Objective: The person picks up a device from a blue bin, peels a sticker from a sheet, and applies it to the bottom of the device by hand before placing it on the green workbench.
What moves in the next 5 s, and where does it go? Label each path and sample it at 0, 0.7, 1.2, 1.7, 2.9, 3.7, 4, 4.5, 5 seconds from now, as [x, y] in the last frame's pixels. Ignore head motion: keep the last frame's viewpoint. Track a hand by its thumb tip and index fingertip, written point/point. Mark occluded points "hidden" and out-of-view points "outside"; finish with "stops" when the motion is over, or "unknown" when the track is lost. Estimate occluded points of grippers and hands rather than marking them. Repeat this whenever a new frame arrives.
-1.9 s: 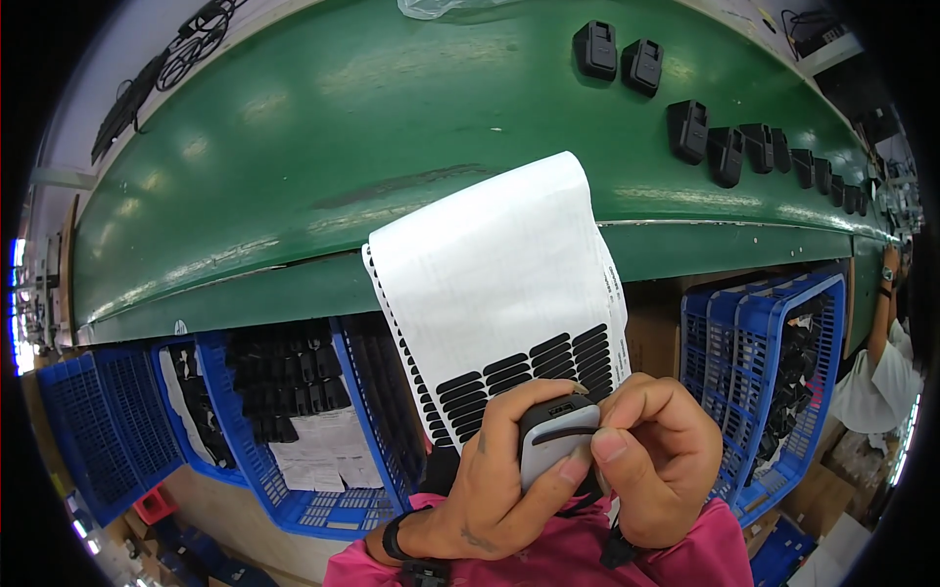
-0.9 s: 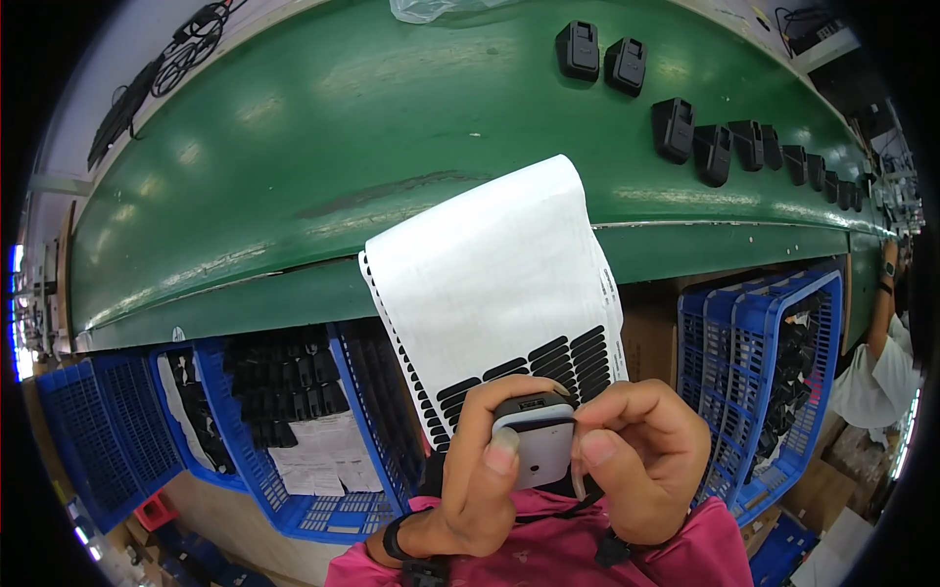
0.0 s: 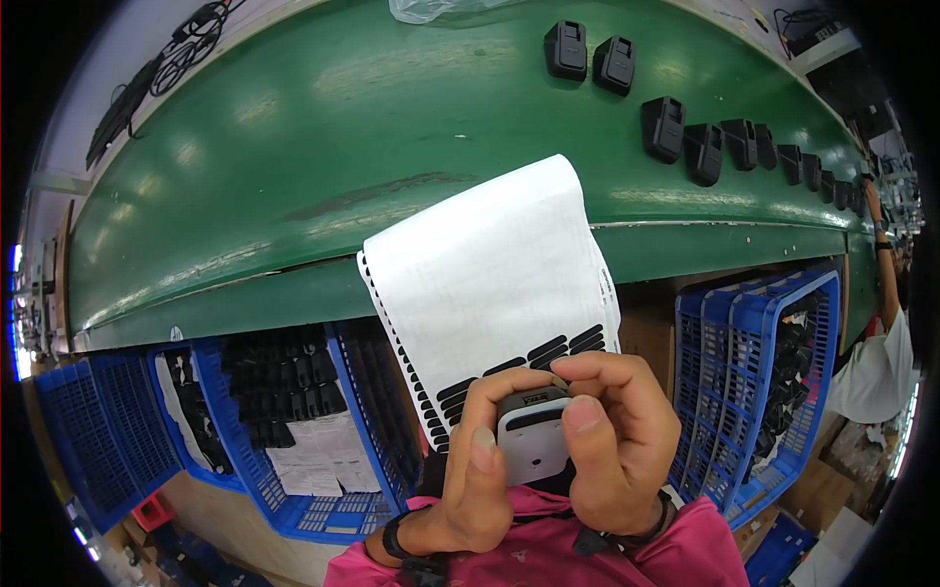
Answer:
black device with gray base: [533, 436] [472, 448] [492, 492] [450, 422] [496, 438] [506, 438] [506, 436] [498, 441] [490, 435]
black strip sticker: [533, 418] [448, 438] hidden hidden hidden hidden hidden hidden hidden
black strip sticker: hidden hidden hidden hidden [508, 439] [502, 438] [501, 437] [499, 435] [494, 422]
left hand: [486, 441]/[538, 376] [442, 495]/[490, 395] [442, 540]/[467, 464] [466, 465]/[445, 365] [508, 471]/[496, 391] [512, 474]/[520, 395] [513, 474]/[521, 394] [484, 466]/[509, 395] [473, 445]/[494, 382]
right hand: [566, 407]/[565, 364] [527, 461]/[547, 404] [504, 507]/[517, 462] [552, 389]/[578, 346] [545, 444]/[555, 435] [536, 438]/[549, 435] unknown

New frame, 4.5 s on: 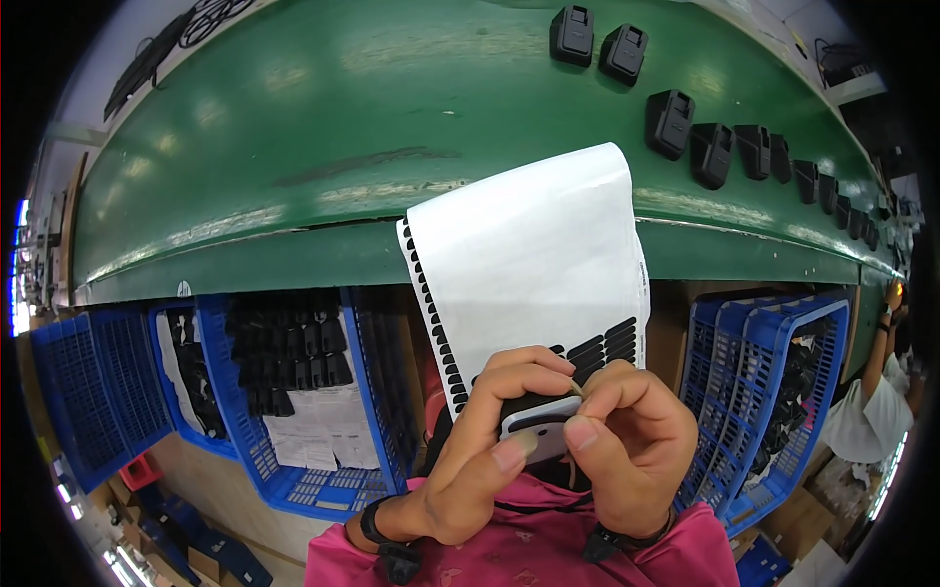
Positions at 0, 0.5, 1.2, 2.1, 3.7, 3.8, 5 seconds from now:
black device with gray base: [539, 426] [531, 420] [542, 406] [534, 411] [287, 402] [287, 400] hidden
black device with gray base: [571, 35] [571, 35] [571, 35] [571, 35] [571, 35] [571, 35] [504, 2]
white sheet of black stickers: [526, 274] [526, 274] [526, 274] [526, 274] [566, 286] [568, 288] [569, 334]
black strip sticker: [539, 420] [535, 406] [547, 403] [532, 390] hidden hidden hidden
left hand: [527, 452]/[550, 379] [518, 429]/[536, 365] [505, 425]/[526, 326] [493, 409]/[521, 321] [312, 397]/[298, 406] [313, 394]/[299, 403] [521, 20]/outside
right hand: [570, 425]/[585, 420] [590, 418]/[586, 404] [528, 422]/[560, 369] [568, 385]/[565, 368] [638, 344]/[629, 321] [638, 348]/[632, 326] [552, 409]/[580, 377]

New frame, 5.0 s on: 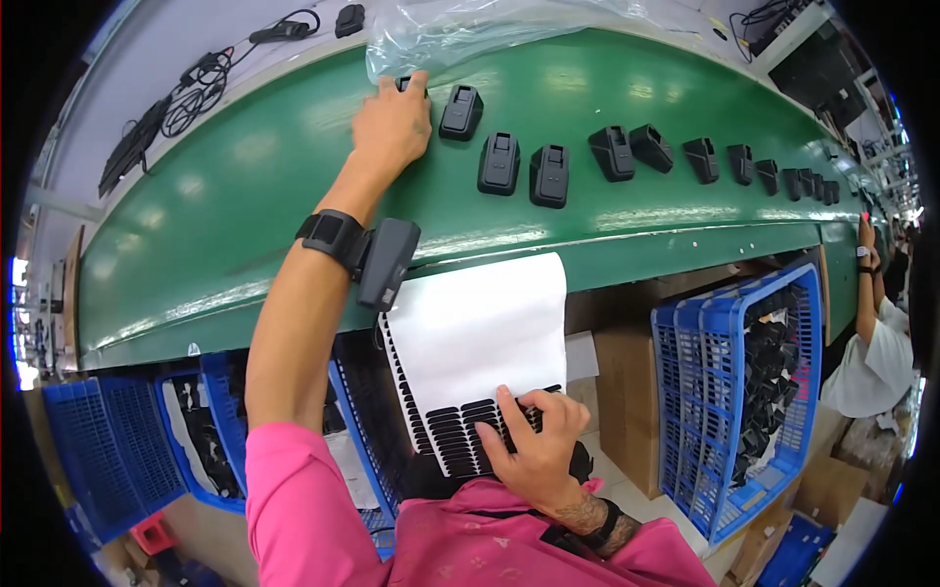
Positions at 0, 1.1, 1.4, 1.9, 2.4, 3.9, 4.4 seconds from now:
black device with gray base: [407, 91] [482, 452] [477, 446] [466, 413] [496, 448] [519, 459] [518, 460]
black strip sticker: hidden [523, 405] [523, 402] [602, 384] [504, 463] [509, 455] [508, 455]
left hand: [425, 102]/[420, 77] [497, 488]/[504, 405] [492, 480]/[492, 396] [482, 430]/[467, 375] [513, 474]/[490, 405] [530, 480]/[517, 417] [531, 481]/[515, 419]
right hand: [494, 425]/[509, 394] [532, 421]/[544, 405] [545, 408]/[551, 388] [616, 397]/[617, 399] [522, 470]/[535, 455] [526, 459]/[540, 449] [523, 460]/[541, 450]

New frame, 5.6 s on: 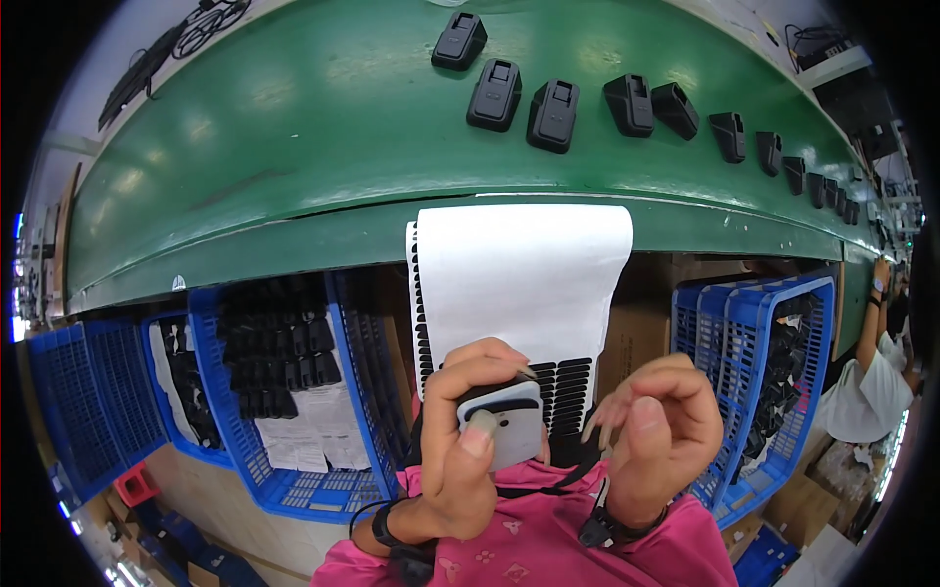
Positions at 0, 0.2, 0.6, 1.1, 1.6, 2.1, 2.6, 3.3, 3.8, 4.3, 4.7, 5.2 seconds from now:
black device with gray base: [502, 421] [524, 419] [531, 416] [531, 418] [511, 441] [475, 443] [420, 410] [441, 446] [460, 440] [480, 439] [513, 446] [512, 444]
black strip sticker: [504, 406] [527, 404] [540, 414] [538, 410] [519, 447] hidden hidden hidden hidden [495, 480] hidden hidden
black strip sticker: hidden hidden hidden hidden hidden hidden hidden [484, 385] [507, 384] [528, 425] [514, 448] [510, 445]
left hand: [494, 426]/[511, 366] [494, 440]/[518, 345] [457, 475]/[522, 343] [460, 472]/[525, 346] [466, 516]/[491, 379] [472, 451]/[490, 393] [406, 386]/[444, 382] [420, 451]/[464, 390] [434, 439]/[486, 391] [483, 444]/[480, 367] [519, 465]/[517, 393] [517, 466]/[515, 394]
right hand: [600, 415]/[619, 381] [545, 441]/[574, 376] [514, 431]/[552, 377] [529, 415]/[555, 379] [525, 452]/[533, 426] [545, 432]/[557, 395] [480, 386]/[482, 356] [507, 401]/[511, 385] [539, 390]/[538, 386] [552, 433]/[566, 417] [535, 450]/[550, 440] [532, 445]/[548, 437]

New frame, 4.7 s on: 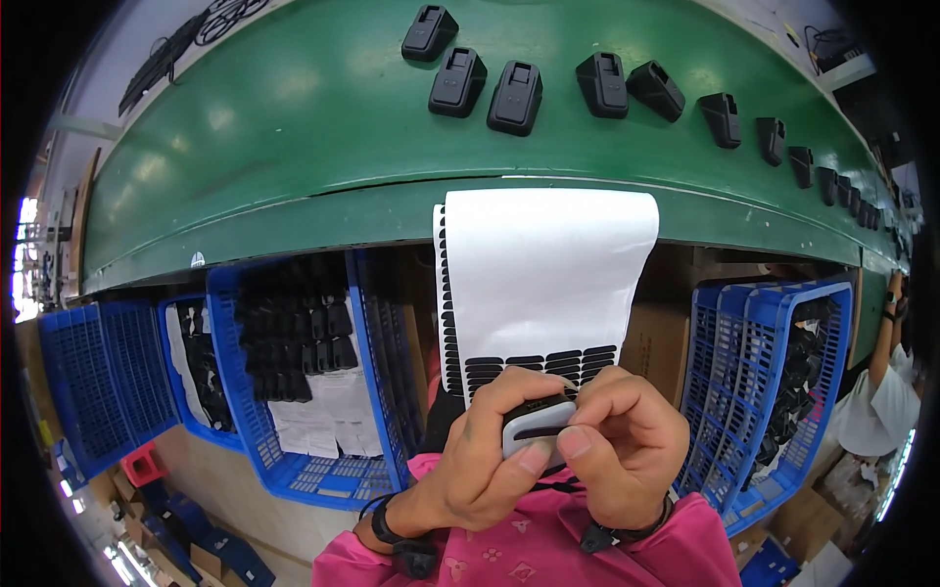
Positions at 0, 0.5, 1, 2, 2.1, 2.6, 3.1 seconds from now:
black device with gray base: [538, 430] [536, 427] [536, 427] [513, 422] [517, 422] [541, 425] [524, 422]
black strip sticker: [539, 431] [535, 427] [533, 425] [511, 398] [517, 401] [546, 419] [523, 397]
left hand: [542, 450]/[544, 376] [541, 451]/[542, 377] [539, 450]/[540, 376] [503, 419]/[513, 362] [502, 420]/[513, 356] [513, 477]/[509, 338] [476, 444]/[502, 335]
right hand: [561, 434]/[576, 424] [558, 428]/[574, 422] [554, 425]/[576, 419] [622, 400]/[619, 383] [599, 410]/[609, 362] [522, 436]/[543, 378] [581, 373]/[534, 364]

